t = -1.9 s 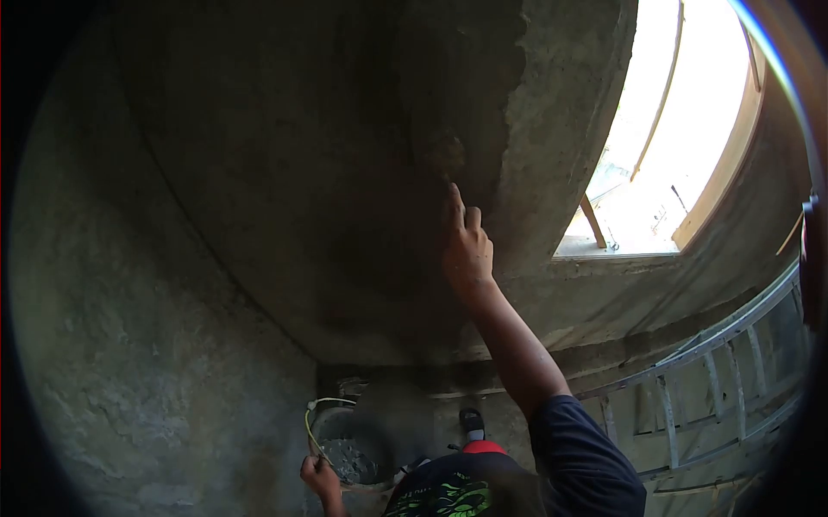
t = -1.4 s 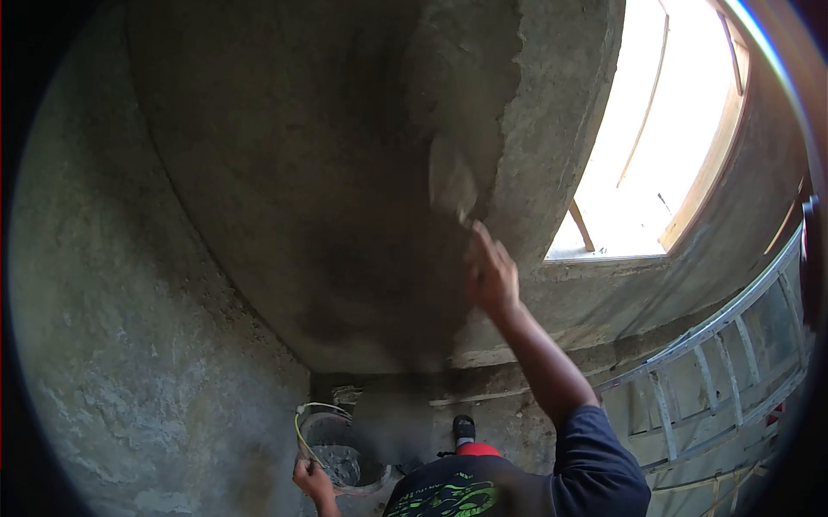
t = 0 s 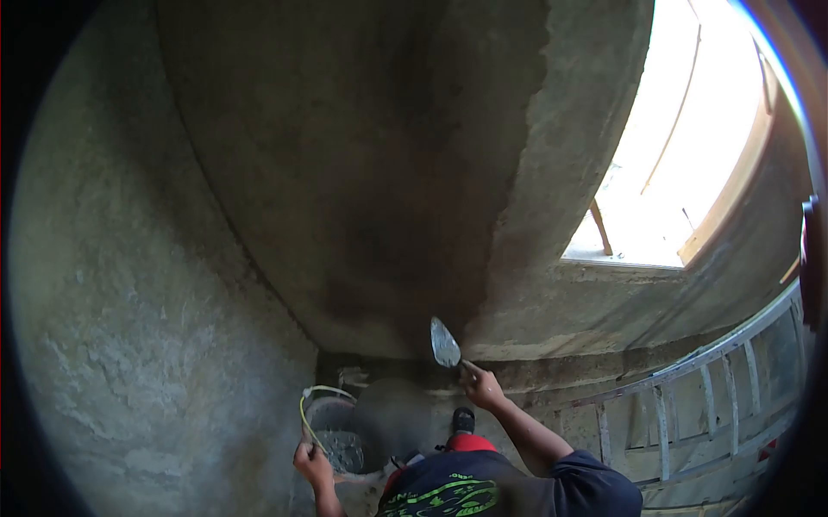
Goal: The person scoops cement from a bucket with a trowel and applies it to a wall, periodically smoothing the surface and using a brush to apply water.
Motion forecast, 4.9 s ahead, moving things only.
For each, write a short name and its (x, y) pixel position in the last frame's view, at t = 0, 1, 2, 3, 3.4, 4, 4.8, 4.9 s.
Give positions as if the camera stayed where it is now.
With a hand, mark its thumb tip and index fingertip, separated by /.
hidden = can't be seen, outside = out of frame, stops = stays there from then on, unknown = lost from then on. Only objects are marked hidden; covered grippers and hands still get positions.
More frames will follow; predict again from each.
cement bucket with yellow handle: (344, 442) (441, 385) (461, 377) (369, 419) (339, 419) (347, 414) (361, 421) (360, 423)
pointed metal trowel: (448, 349) (457, 414) (481, 405) (485, 145) (467, 192) (470, 200) (474, 177) (470, 191)
left hand: (316, 446)/(313, 454) (404, 387)/(396, 399) (434, 370)/(428, 385) (334, 420)/(329, 431) (307, 425)/(303, 434) (311, 422)/(306, 430) (326, 430)/(322, 439) (326, 431)/(321, 440)
right hand: (461, 380)/(463, 358) (473, 406)/(477, 413) (515, 386)/(510, 402) (511, 202)/(514, 171) (495, 246)/(500, 216) (494, 255)/(497, 228) (487, 232)/(488, 202) (484, 246)/(485, 216)

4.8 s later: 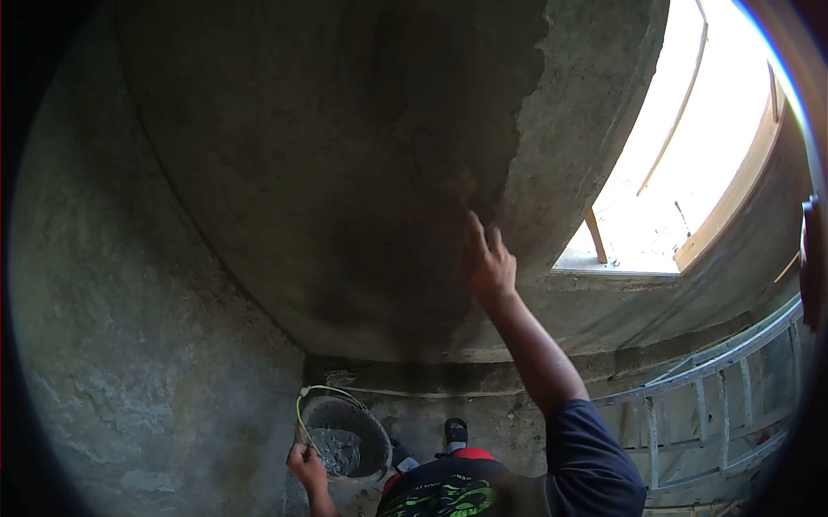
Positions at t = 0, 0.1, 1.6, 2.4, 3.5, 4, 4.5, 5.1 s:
cement bucket with yellow handle: (344, 439) (343, 440) (347, 444) (352, 446) (346, 447) (348, 451) (338, 453) (328, 460)
pointed metal trowel: (457, 189) (453, 203) (427, 278) (463, 151) (511, 80) (434, 274) (438, 204) (417, 359)
left hand: (310, 448)/(306, 457) (310, 449)/(306, 459) (311, 456)/(307, 465) (317, 456)/(312, 465) (312, 461)/(306, 470) (312, 463)/(306, 470) (309, 465)/(304, 473) (305, 471)/(299, 478)
right hand: (471, 250)/(472, 218) (468, 263)/(469, 231) (458, 324)/(452, 296) (477, 226)/(484, 193) (532, 146)/(536, 109) (463, 313)/(452, 290) (434, 273)/(449, 242) (423, 395)/(426, 371)

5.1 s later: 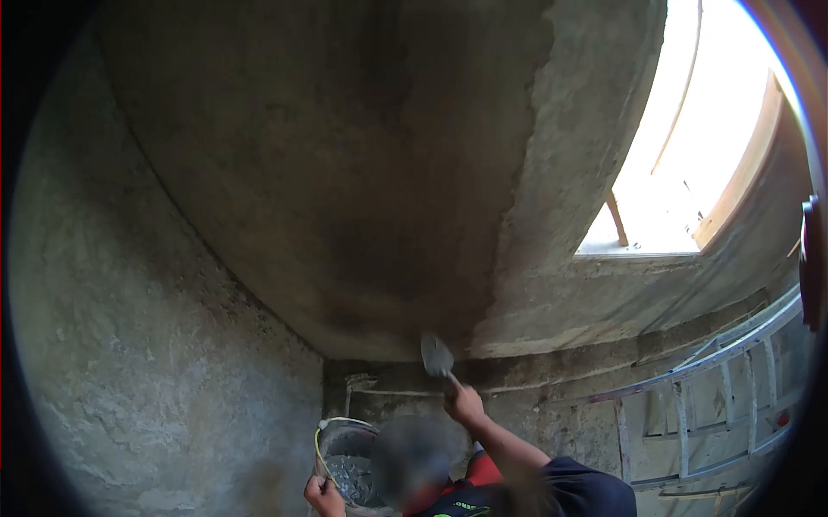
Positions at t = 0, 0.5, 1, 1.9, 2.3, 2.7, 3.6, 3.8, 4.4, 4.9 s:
cement bucket with yellow handle: (352, 470) (350, 461) (356, 466) (342, 445) (364, 433) (413, 403) (442, 391) (432, 389) (395, 420) (350, 437)
pointed metal trowel: (440, 359) outside (457, 160) (486, 385) (456, 389) (442, 394) (462, 421) (465, 407) (474, 265) (444, 256)
left hand: (328, 484)/(323, 492) (327, 472)/(323, 479) (329, 476)/(324, 484) (327, 454)/(323, 462) (338, 438)/(336, 448) (368, 421)/(364, 432) (399, 390)/(392, 407) (385, 402)/(381, 422) (349, 441)/(347, 457) (325, 444)/(320, 452)
right hand: (448, 397)/(450, 371) (581, 47)/(591, 31) (499, 221)/(503, 190) (495, 415)/(505, 405) (485, 403)/(482, 390) (484, 382)/(468, 377) (486, 388)/(477, 409) (498, 371)/(495, 399) (526, 321)/(525, 280) (469, 307)/(471, 280)

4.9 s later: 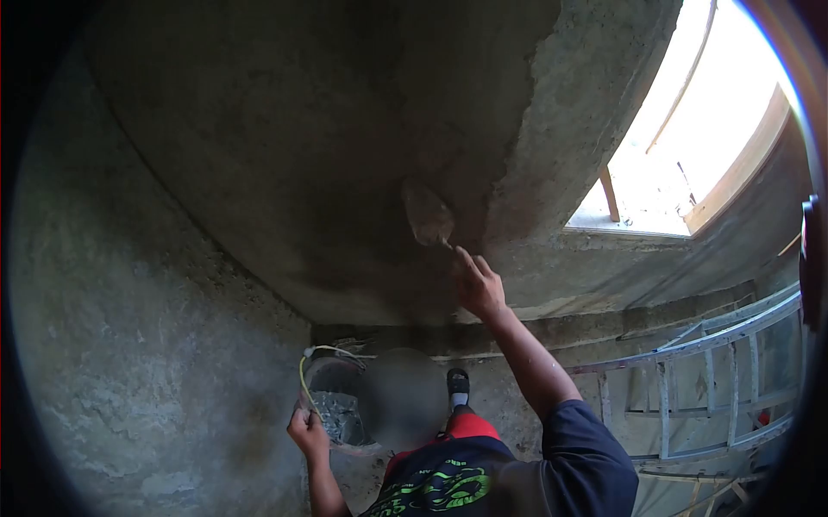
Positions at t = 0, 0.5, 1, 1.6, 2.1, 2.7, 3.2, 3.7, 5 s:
cement bucket with yellow handle: (338, 407) (341, 408) (358, 415) (364, 422) (358, 427) (354, 429) (358, 425) (361, 430) (374, 425)
pointed metal trowel: (432, 222) (429, 264) (461, 160) (460, 159) (453, 183) (484, 130) (440, 244) (439, 225) (449, 233)
left hand: (313, 415)/(309, 424) (311, 424)/(307, 436) (329, 424)/(326, 436) (333, 433)/(329, 445) (330, 440)/(326, 452) (328, 443)/(324, 454) (332, 442)/(325, 455) (334, 446)/(329, 459) (340, 443)/(336, 454)
right hand: (457, 276)/(460, 248) (441, 314)/(444, 291) (483, 226)/(490, 197) (476, 228)/(485, 199) (469, 240)/(474, 215) (503, 209)/(516, 178) (464, 282)/(456, 264) (436, 279)/(447, 256) (462, 274)/(466, 255)

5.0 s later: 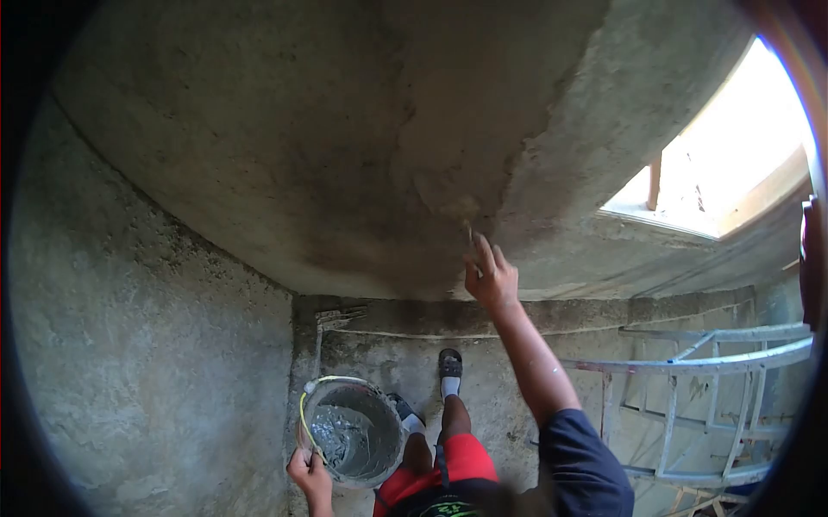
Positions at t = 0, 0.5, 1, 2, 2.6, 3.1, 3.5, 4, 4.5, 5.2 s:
cement bucket with yellow handle: (353, 433) (352, 433) (351, 439) (343, 428) (306, 384) (311, 382) (310, 376) (306, 383) (317, 396) (320, 384)
pointed metal trowel: (455, 203) (442, 186) (423, 254) (428, 344) (382, 411) (398, 385) (430, 421) (391, 390) (383, 418) (479, 275)
left hand: (315, 452)/(310, 466) (318, 453)/(313, 468) (321, 458)/(316, 472) (306, 443)/(302, 443) (265, 393)/(264, 414) (268, 390)/(263, 410) (272, 383)/(266, 404) (265, 384)/(259, 403) (288, 366)/(279, 383) (272, 401)/(266, 420)
right hand: (469, 258)/(477, 234) (454, 262)/(468, 237) (441, 294)/(445, 272) (439, 385)/(445, 377) (430, 442)/(418, 419) (447, 425)/(437, 426) (474, 438)/(468, 433) (452, 379)/(433, 360) (427, 390)/(424, 396) (503, 375)/(492, 321)

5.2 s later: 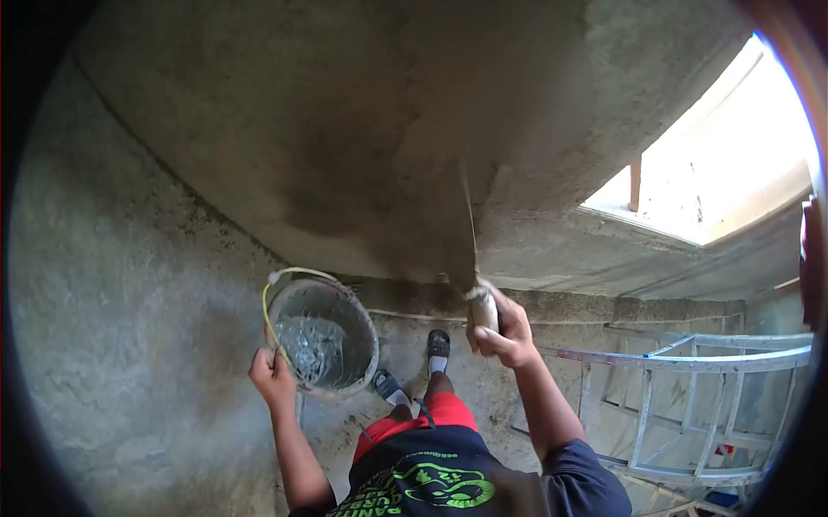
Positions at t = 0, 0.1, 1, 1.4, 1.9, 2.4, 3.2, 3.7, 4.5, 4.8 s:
cement bucket with yellow handle: (322, 339) (323, 341) (326, 377) (329, 372) (340, 385) (340, 390) (344, 395) (341, 387) (322, 384) (348, 369)
pointed metal trowel: (463, 246) (478, 212) (474, 133) (437, 228) (442, 200) (473, 155) (431, 232) (418, 284) (364, 393) (379, 396)
left hand: (278, 352)/(271, 369) (281, 354)/(274, 370) (292, 394)/(287, 406) (295, 391)/(290, 404) (303, 401)/(295, 414) (306, 405)/(300, 419) (308, 412)/(303, 423) (303, 405)/(297, 418) (290, 386)/(280, 406) (316, 361)/(305, 379)
right hand: (478, 329)/(472, 286) (482, 279)/(503, 243) (504, 207)/(511, 178) (465, 273)/(461, 254) (435, 253)/(447, 233) (490, 217)/(500, 190) (449, 281)/(449, 259) (428, 322)/(432, 301) (404, 384)/(398, 378) (403, 383)/(397, 388)

